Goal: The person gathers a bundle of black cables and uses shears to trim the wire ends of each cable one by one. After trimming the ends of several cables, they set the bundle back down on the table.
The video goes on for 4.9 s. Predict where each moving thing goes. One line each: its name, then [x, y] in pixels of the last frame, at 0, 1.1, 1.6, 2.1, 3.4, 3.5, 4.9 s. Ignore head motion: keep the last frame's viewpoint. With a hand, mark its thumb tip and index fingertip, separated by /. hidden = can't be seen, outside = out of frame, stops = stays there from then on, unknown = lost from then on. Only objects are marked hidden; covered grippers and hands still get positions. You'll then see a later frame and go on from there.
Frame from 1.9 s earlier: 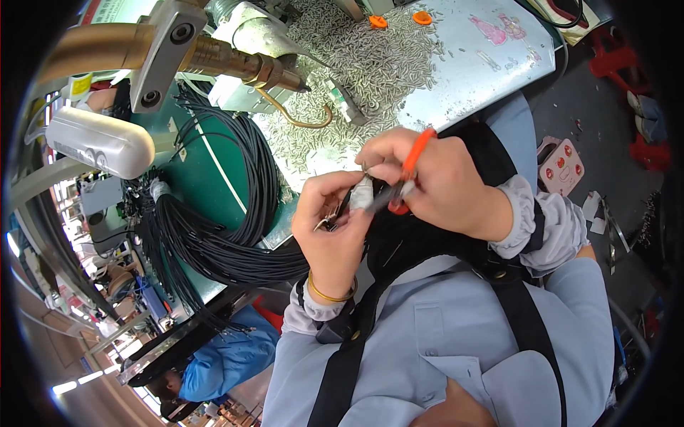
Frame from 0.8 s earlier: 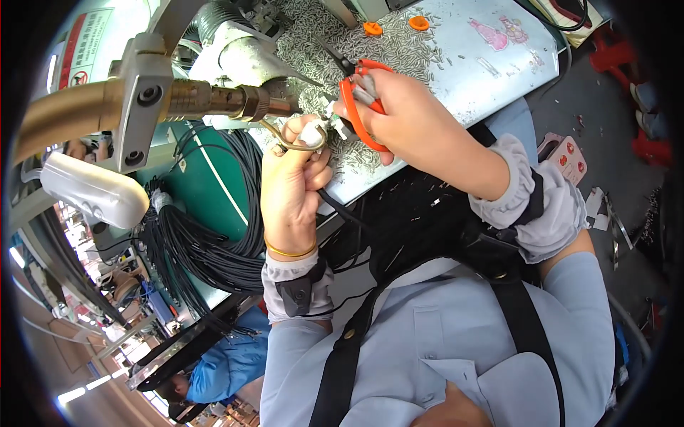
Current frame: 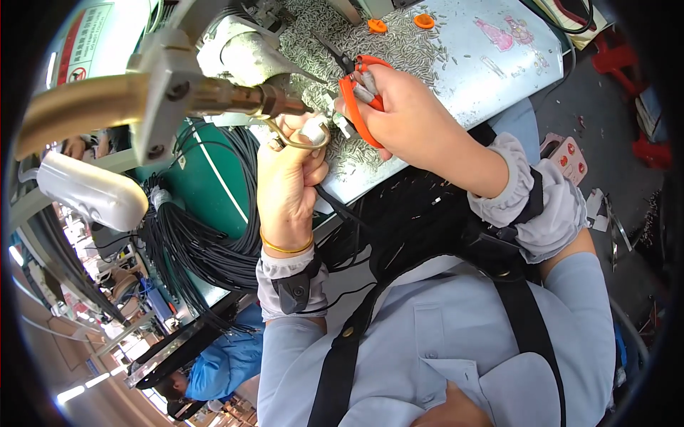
orange-handled shears: [355, 85] [416, 171] [427, 197] [452, 176] [399, 210] [399, 211] [403, 218]
few black cables with connectors: [325, 195] [371, 216] [347, 226] [359, 232] [340, 220] stops
left hand: [314, 129]/[307, 126] [377, 222]/[376, 192] [367, 210]/[354, 193] [371, 223]/[370, 202] [358, 217]/[344, 193] stops
right hand: [346, 106]/[357, 108] [398, 192]/[399, 180] [385, 200]/[386, 191] [407, 168]/[408, 158] [383, 234]/[416, 214] [381, 236]/[414, 218] [383, 241]/[422, 229]

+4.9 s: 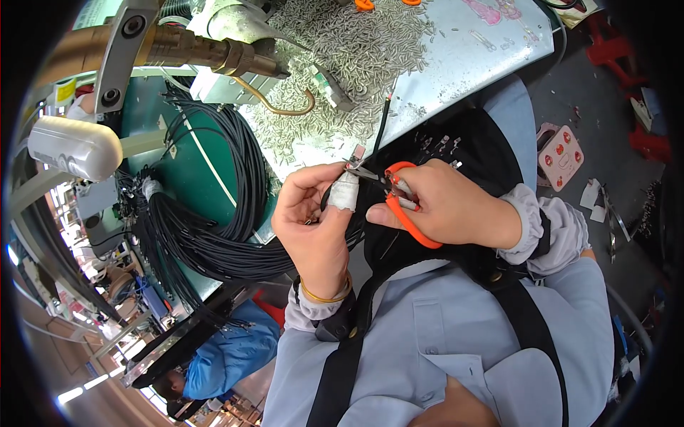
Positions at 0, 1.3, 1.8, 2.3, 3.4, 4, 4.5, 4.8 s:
orange-handled shears: [395, 194] [411, 186] [342, 56] [334, 63] [384, 137] [411, 195] [411, 195] [424, 160]
few black cables with connectors: [329, 197] [328, 186] [314, 170] [309, 167] [362, 184] [343, 193] [359, 201] [377, 201]
left hand: [348, 189]/[332, 166] [312, 125]/[312, 108] [297, 99]/[302, 92] [296, 104]/[299, 103] [329, 160]/[356, 146] [360, 194]/[350, 174] [374, 200]/[362, 179] [376, 199]/[365, 179]
right hand: [375, 218]/[416, 206] [418, 194]/[444, 202] [329, 77]/[341, 81] [334, 77]/[340, 78] [367, 162]/[362, 149] [388, 178]/[377, 167] [397, 179]/[400, 175] [396, 181]/[399, 183]

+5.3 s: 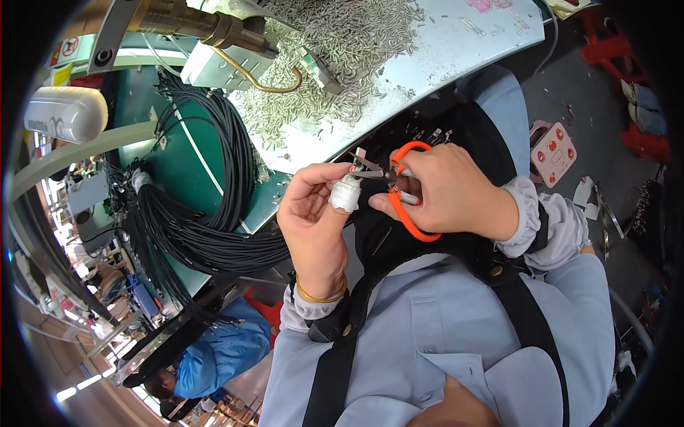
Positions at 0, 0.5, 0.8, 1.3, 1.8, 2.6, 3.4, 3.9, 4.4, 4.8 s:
orange-handled shears: [398, 185] [399, 162] [390, 62] [327, 48] [329, 46] [435, 89] [252, 222] [238, 183] [225, 220] [291, 270]
few black cables with connectors: [344, 192] [332, 161] [306, 147] [293, 140] [293, 145] hidden hidden hidden hidden hidden
bundle of black cables with connectors: [237, 147] [237, 147] [237, 147] [237, 147] [237, 147] [237, 147] [172, 163] [138, 299] [190, 305] [178, 321]
left hand: [350, 185]/[338, 164] [336, 137]/[335, 121] [289, 93]/[289, 79] [283, 90]/[281, 83] [287, 90]/[284, 83] [236, 176]/[208, 167] [180, 138]/[184, 130] [102, 307]/[98, 286] [151, 312]/[145, 306] [148, 303]/[138, 289]
right hand: [385, 207]/[418, 189] [376, 175]/[408, 176] [356, 78]/[371, 87] [332, 61]/[331, 63] [324, 58]/[331, 60] [390, 88]/[402, 105] [243, 219]/[222, 207] [246, 181]/[235, 172] [217, 230]/[197, 216] [297, 290]/[284, 272]

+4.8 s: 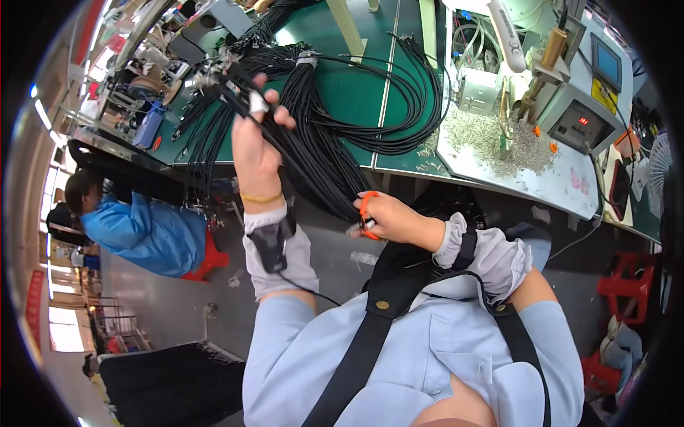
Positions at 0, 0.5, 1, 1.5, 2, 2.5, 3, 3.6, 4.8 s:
orange-handled shears: [366, 217] [449, 198] [441, 168] [426, 167] [560, 224] [549, 220] [506, 216] [543, 215] [515, 197]
bundle of black cables with connectors: [283, 139] [372, 152] [413, 252] [432, 260] [450, 192] [473, 204] [482, 200] [467, 192] [473, 182]
left hand: [261, 103]/[266, 87] [385, 136]/[385, 118] [429, 275]/[437, 264] [435, 275]/[442, 265] [465, 211]/[475, 203] [480, 213]/[484, 205] [483, 218]/[488, 205] [481, 206]/[482, 194] [479, 194]/[482, 189]
right hand: [352, 233]/[357, 213] [420, 180]/[416, 171] [431, 155]/[426, 161] [417, 164]/[417, 171] [539, 197]/[536, 173] [514, 220]/[522, 166] [491, 221]/[507, 172] [512, 205]/[529, 170] [494, 193]/[492, 180]

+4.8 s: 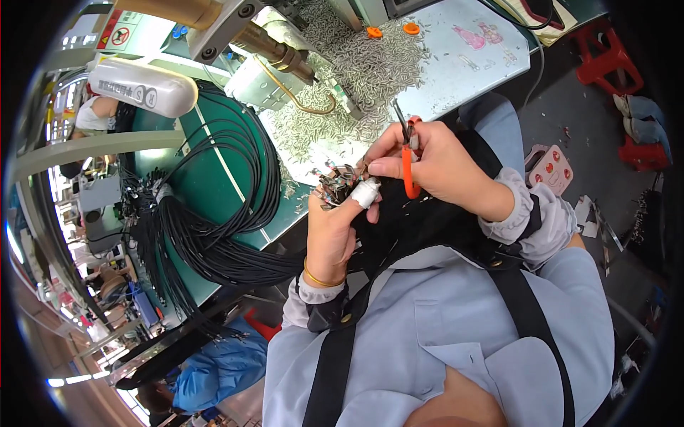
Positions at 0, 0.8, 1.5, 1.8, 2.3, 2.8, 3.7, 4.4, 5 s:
orange-handled shears: [409, 149] [414, 187] [424, 171] [396, 183] [379, 97] [350, 83] [380, 130] [392, 148] [393, 140]
bundle of black cables with connectors: [344, 192] [333, 196] [329, 196] [328, 193] [336, 173] [328, 166] [333, 186] stops
left hand: [366, 190]/[367, 176] [354, 194]/[353, 170] [360, 188]/[351, 170] [357, 186]/[348, 167] [319, 116]/[322, 110] [316, 115]/[315, 110] [358, 181]/[356, 161] [363, 181]/[349, 164] [366, 176]/[350, 162]
right hand: [380, 173]/[368, 157] [389, 184]/[381, 170] [392, 175]/[402, 164] [388, 192]/[410, 180] [360, 107]/[376, 115] [343, 90]/[357, 96] [365, 150]/[374, 146] [364, 157]/[370, 155] [370, 146]/[379, 153]

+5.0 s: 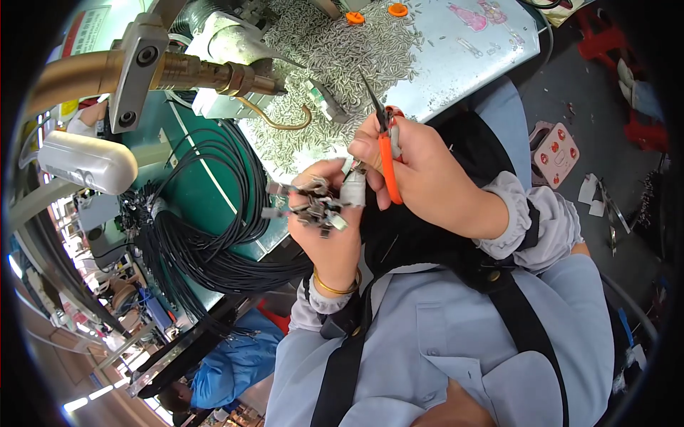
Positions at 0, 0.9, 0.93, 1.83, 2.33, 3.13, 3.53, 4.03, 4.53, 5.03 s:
orange-handled shears: [387, 144] [383, 185] [383, 186] [332, 76] [349, 86] [399, 205] [401, 203] [394, 160] [387, 190] [340, 76]
bundle of black cables with connectors: [324, 205] [304, 198] [304, 197] [308, 170] [313, 182] [314, 203] [312, 207] [318, 212] [311, 203] [321, 178]
left hand: [358, 186]/[339, 172] [342, 186]/[328, 163] [341, 184]/[328, 163] [295, 119]/[295, 112] [304, 138]/[303, 127] [343, 199]/[334, 168] [341, 200]/[332, 176] [352, 198]/[337, 180] [343, 189]/[333, 172] [295, 115]/[300, 107]
right hand: [360, 154]/[371, 160] [381, 192]/[406, 180] [377, 196]/[404, 184] [331, 87]/[328, 90] [335, 104]/[339, 103] [365, 164]/[355, 153] [376, 183]/[368, 174] [374, 177]/[374, 167] [381, 199]/[403, 195] [334, 91]/[345, 92]

